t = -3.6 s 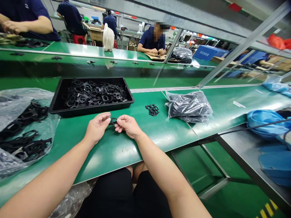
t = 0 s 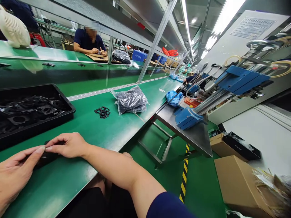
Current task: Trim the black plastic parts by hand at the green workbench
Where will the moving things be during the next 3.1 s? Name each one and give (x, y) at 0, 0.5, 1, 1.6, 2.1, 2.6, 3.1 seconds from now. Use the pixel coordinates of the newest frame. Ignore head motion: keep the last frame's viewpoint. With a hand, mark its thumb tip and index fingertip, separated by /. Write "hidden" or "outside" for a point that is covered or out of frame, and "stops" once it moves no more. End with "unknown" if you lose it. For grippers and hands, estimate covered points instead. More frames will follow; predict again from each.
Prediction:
black plastic frame with round opening: (47, 151) (50, 146) (45, 145) (46, 145) (41, 144) (43, 146) (32, 128)
right hand: (46, 151)/(48, 145) (48, 142)/(49, 138) (48, 143)/(45, 143) (48, 144)/(50, 146) (45, 142)/(50, 141) (45, 146)/(50, 144) (36, 128)/(44, 126)

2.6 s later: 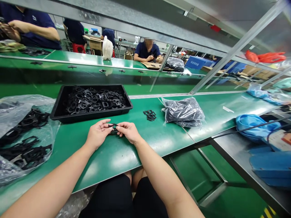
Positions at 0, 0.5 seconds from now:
black plastic frame with round opening: (114, 127) (113, 113)
left hand: (114, 127)/(111, 120) (106, 122)/(103, 117)
right hand: (116, 127)/(116, 127) (115, 113)/(117, 114)

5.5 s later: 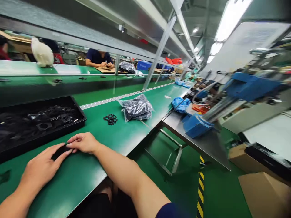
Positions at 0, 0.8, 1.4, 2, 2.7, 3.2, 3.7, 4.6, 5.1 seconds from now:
left hand: (68, 151)/(66, 145) (70, 150)/(67, 143) (57, 145)/(59, 139) (70, 149)/(66, 140) (69, 150)/(69, 142) (67, 148)/(63, 140) (61, 147)/(59, 144) (59, 147)/(59, 141) (59, 145)/(58, 142)
right hand: (65, 148)/(68, 144) (66, 148)/(66, 141) (66, 144)/(69, 137) (66, 144)/(68, 139) (66, 146)/(68, 139) (65, 145)/(67, 140) (64, 147)/(66, 142) (63, 148)/(66, 143) (64, 145)/(67, 140)

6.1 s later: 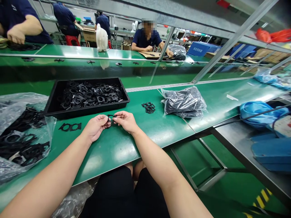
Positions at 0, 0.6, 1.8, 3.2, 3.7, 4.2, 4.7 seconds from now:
left hand: (109, 118)/(107, 119) (109, 119)/(107, 117) (111, 119)/(114, 118) (114, 122)/(114, 117) stops

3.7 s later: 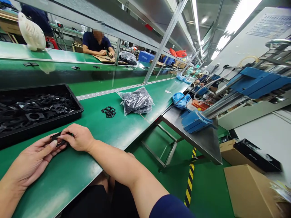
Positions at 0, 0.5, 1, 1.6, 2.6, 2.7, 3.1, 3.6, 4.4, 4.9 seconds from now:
black plastic frame with round opening: (58, 138) (59, 139) (59, 139) (58, 138) (57, 137) (57, 137) (60, 139) (52, 137) (57, 138) (55, 136)
right hand: (59, 137)/(60, 137) (59, 138)/(61, 137) (59, 138)/(62, 137) (58, 137)/(62, 136) (59, 135)/(60, 137) (58, 135)/(60, 137) (61, 133)/(63, 133) (59, 136)/(62, 135) (59, 134)/(62, 133) (59, 135)/(61, 127)

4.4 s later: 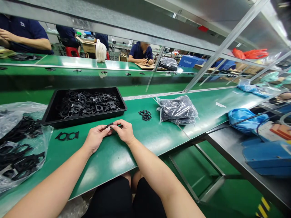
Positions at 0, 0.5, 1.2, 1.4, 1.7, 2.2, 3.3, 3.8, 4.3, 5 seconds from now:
black plastic frame with round opening: (73, 136) (73, 136) (73, 136) (73, 136) (73, 136) (73, 136) (73, 136) (80, 134) (85, 132) (100, 128)
left hand: (111, 128)/(112, 127) (110, 127)/(109, 125) (113, 130)/(111, 128) (108, 128)/(108, 127) (108, 128)/(106, 122) (109, 127)/(103, 124) (101, 127)/(98, 124) unknown
right hand: (112, 125)/(113, 125) (112, 125)/(113, 120) (112, 124)/(113, 120) (112, 123)/(112, 126) (112, 125)/(113, 126) (112, 128)/(113, 126) (144, 120)/(144, 120) (144, 120)/(144, 119) (143, 120)/(143, 121) (142, 118)/(141, 114)

